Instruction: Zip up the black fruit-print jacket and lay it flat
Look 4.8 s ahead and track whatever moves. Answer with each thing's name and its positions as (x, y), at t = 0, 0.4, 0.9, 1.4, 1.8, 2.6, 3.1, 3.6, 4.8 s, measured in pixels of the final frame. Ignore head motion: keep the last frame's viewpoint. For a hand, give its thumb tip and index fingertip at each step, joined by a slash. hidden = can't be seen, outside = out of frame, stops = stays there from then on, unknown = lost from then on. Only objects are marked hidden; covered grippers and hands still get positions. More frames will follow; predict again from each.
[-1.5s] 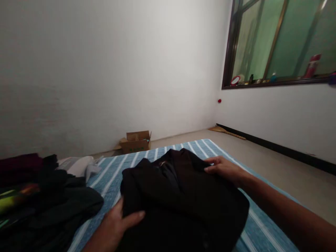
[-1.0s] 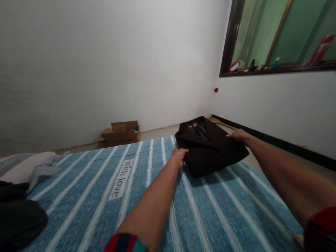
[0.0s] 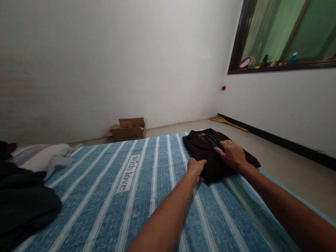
folded dark brown jacket: (215, 154) (218, 151) (214, 163) stops
left hand: (206, 160)/(201, 161) (209, 167)/(203, 164) (200, 205)/(199, 199) outside outside outside unknown
right hand: (216, 148)/(220, 146) (208, 161)/(211, 154) (197, 175)/(198, 167) outside outside outside outside outside outside

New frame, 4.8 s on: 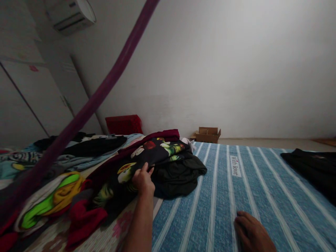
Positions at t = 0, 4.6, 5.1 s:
black fruit-print jacket: (141, 165) (252, 232) (259, 240)
left hand: (147, 164)/(146, 166) (216, 199)/(219, 179) (210, 188)/(212, 183)
right hand: (237, 225)/(234, 222) (279, 208)/(271, 207) outside

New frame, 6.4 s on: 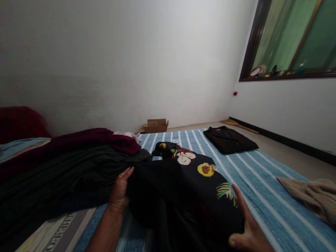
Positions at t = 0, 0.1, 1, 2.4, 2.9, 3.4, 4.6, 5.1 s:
black fruit-print jacket: (186, 196) (186, 196) (195, 195) (193, 182) (205, 181) (175, 173) (171, 175) (167, 177)
left hand: (137, 168)/(137, 166) (134, 167)/(134, 165) (132, 189)/(132, 196) (184, 162)/(188, 159) (179, 181)/(175, 186) (137, 139)/(137, 144) (122, 171)/(126, 167) (126, 177)/(125, 177)
right hand: (228, 239)/(234, 187) (226, 241)/(230, 190) (257, 169)/(258, 167) unknown

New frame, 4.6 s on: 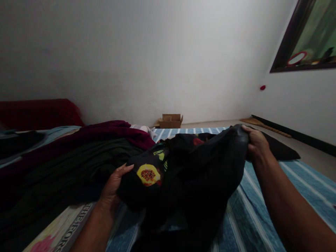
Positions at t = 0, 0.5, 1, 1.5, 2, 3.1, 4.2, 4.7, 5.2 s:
black fruit-print jacket: (186, 178) (181, 178) (187, 176) (189, 175) (191, 174) (210, 181) (206, 187) (191, 190) (189, 186)
left hand: (135, 167)/(140, 162) (139, 172)/(139, 171) (167, 197)/(181, 191) (149, 129)/(147, 124) (166, 199)/(163, 192) (170, 163)/(169, 165) unknown
right hand: (236, 128)/(233, 129) (219, 166)/(221, 164) (222, 202)/(210, 189) (268, 168)/(268, 162) (225, 180)/(225, 176) (260, 174)/(258, 164) (312, 166)/(316, 158) (211, 197)/(204, 192) (209, 210)/(204, 212)

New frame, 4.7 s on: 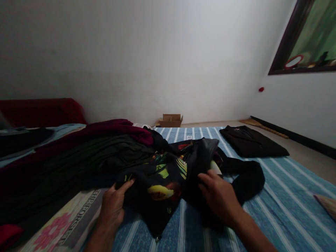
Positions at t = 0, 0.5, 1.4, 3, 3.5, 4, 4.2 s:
black fruit-print jacket: (186, 178) (185, 176) (182, 190) (178, 198) stops
left hand: (136, 181)/(131, 174) (128, 169)/(129, 165) (124, 184)/(119, 181) (122, 188)/(115, 189) (122, 190)/(115, 189) (133, 238)/outside (140, 242)/(133, 241)
right hand: (203, 183)/(198, 180) (202, 196)/(198, 199) (178, 188)/(188, 203) (169, 182)/(171, 180) (170, 185)/(172, 183) (178, 186)/(176, 184) (186, 181)/(180, 182)

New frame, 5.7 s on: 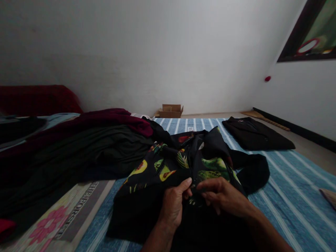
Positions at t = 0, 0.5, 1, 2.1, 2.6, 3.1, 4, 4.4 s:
left hand: (191, 178)/(191, 193) (191, 180)/(191, 199) (192, 182)/(194, 200) (184, 177)/(185, 192) (192, 190)/(192, 194) (194, 190)/(196, 191) (193, 192)/(194, 198) (195, 192)/(195, 195)
right hand: (201, 194)/(196, 191) (196, 184)/(195, 187) (197, 188)/(194, 193) outside unknown

